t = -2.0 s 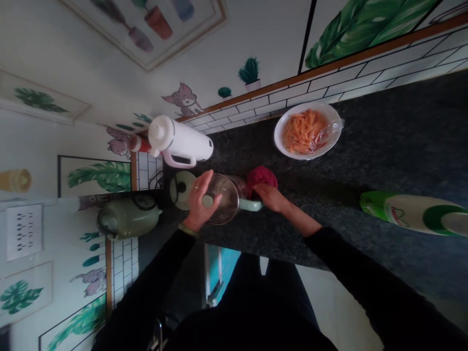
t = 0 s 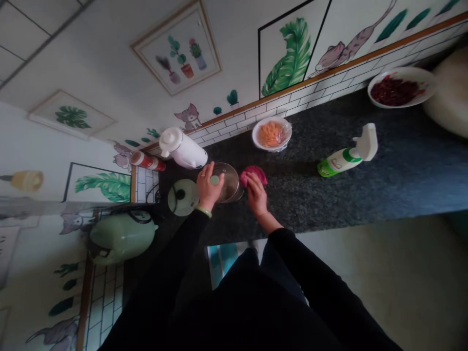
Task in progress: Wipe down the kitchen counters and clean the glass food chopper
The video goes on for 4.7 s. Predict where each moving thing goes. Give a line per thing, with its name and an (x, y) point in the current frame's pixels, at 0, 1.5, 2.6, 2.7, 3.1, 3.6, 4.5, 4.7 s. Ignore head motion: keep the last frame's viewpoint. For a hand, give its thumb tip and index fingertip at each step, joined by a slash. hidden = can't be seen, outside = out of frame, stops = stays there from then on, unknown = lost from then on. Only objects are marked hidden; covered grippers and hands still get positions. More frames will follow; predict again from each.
pink cleaning cloth: (254, 176) (254, 189) (251, 186) (250, 187) (248, 190) (250, 195) (246, 190) (249, 193)
right hand: (250, 184)/(243, 176) (233, 200)/(231, 187) (249, 184)/(245, 183) (246, 181)/(242, 178) (244, 180)/(242, 175) (237, 179)/(234, 176) stops

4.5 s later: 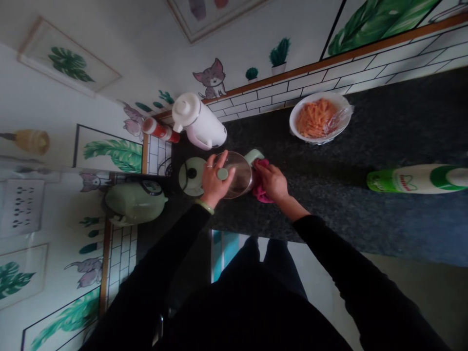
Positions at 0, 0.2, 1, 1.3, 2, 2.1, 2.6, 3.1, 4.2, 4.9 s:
pink cleaning cloth: (263, 183) (266, 188) (267, 189) (268, 189) (266, 171) (265, 175) (264, 177) (264, 177) (268, 176) (268, 182)
right hand: (262, 172)/(255, 165) (258, 170)/(254, 161) (255, 167)/(252, 161) (255, 165)/(250, 164) (261, 164)/(264, 148) (257, 161)/(259, 145) (255, 155)/(258, 150) (261, 165)/(261, 166) (260, 154)/(257, 150) (251, 163)/(246, 158)

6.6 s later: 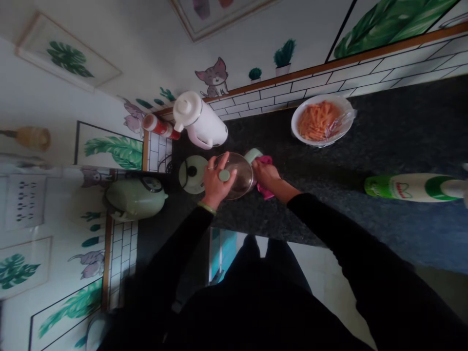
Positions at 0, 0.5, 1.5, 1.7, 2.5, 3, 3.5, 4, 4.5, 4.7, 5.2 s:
pink cleaning cloth: (265, 180) (265, 176) (269, 177) (258, 177) (264, 175) (265, 186) (266, 191) (267, 180) (262, 182) (266, 182) (269, 188)
right hand: (256, 169)/(250, 162) (262, 177)/(256, 163) (258, 170)/(249, 162) (258, 173)/(250, 162) (265, 179)/(256, 168) (252, 168)/(247, 161) (251, 166)/(247, 161) (263, 165)/(264, 155) (263, 184)/(256, 182) (252, 179)/(249, 165) (251, 184)/(250, 171)

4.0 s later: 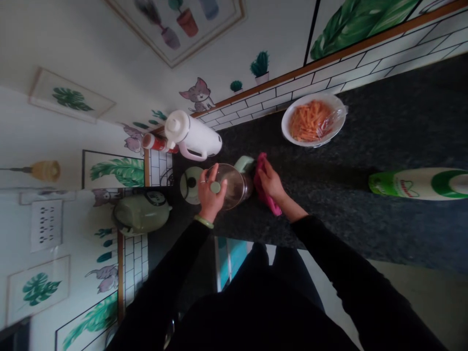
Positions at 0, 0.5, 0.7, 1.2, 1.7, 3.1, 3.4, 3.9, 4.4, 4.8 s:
pink cleaning cloth: (264, 186) (258, 189) (262, 189) (265, 195) (265, 194) (255, 188) (253, 196) (251, 183) stops
left hand: (225, 180)/(216, 164) (223, 178)/(215, 164) (222, 178)/(215, 164) (221, 177)/(213, 163) (219, 174)/(211, 161) (220, 184)/(200, 170) (222, 193)/(204, 159) (222, 185)/(215, 168) stops
right hand: (259, 172)/(258, 161) (259, 192)/(252, 189) (247, 188)/(243, 174) (246, 193)/(245, 179) (245, 191)/(239, 177) (252, 171)/(246, 169) (252, 197)/(246, 183) (242, 176)/(233, 170) (235, 170)/(230, 169) (238, 175)/(235, 172)

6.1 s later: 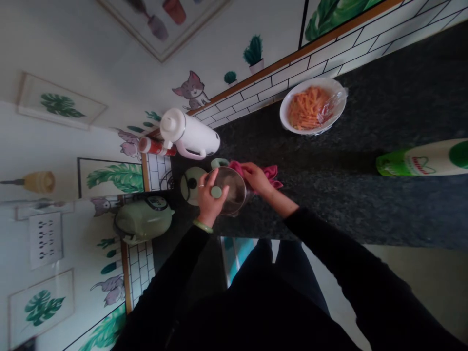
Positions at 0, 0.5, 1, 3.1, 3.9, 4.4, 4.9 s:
pink cleaning cloth: (260, 175) (263, 196) (264, 194) (272, 202) (271, 198) (269, 172) (273, 192)
left hand: (226, 185)/(216, 169) (224, 186)/(213, 172) (224, 186)/(213, 172) (233, 199)/(210, 169) (229, 191)/(221, 171) (228, 182)/(217, 167) (228, 176)/(212, 164)
right hand: (239, 171)/(233, 169) (248, 207)/(247, 191) (247, 212)/(244, 198) (265, 215)/(256, 190) (255, 196)/(253, 182) (251, 154)/(237, 160) (247, 196)/(248, 177)

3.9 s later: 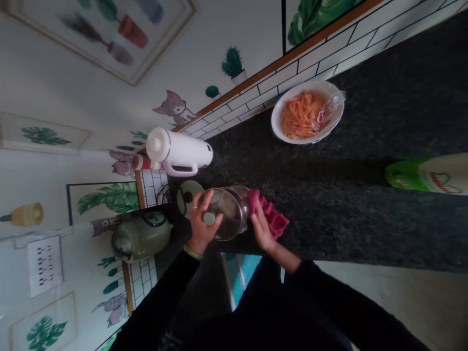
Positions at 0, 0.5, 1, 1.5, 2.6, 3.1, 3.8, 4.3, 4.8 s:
glass food chopper with green handle: (227, 212) (224, 206) (222, 199) (223, 191) (226, 195) (224, 194) (225, 194) (227, 190) (224, 189)
pink cleaning cloth: (268, 214) (264, 187) (269, 212) (266, 200) (258, 181) (270, 197) (265, 186) (266, 196) (267, 209)
left hand: (221, 212)/(212, 191) (219, 204)/(207, 187) (219, 196)/(202, 183) (220, 193)/(199, 177) (218, 196)/(203, 179) (216, 195)/(202, 178) (217, 194)/(202, 178) (216, 191)/(200, 176) (229, 217)/(203, 191)
right hand: (250, 213)/(249, 197) (243, 170)/(230, 175) (241, 217)/(242, 194) (251, 202)/(242, 184) (236, 163)/(224, 169) (250, 202)/(249, 185) (245, 163)/(234, 166) unknown

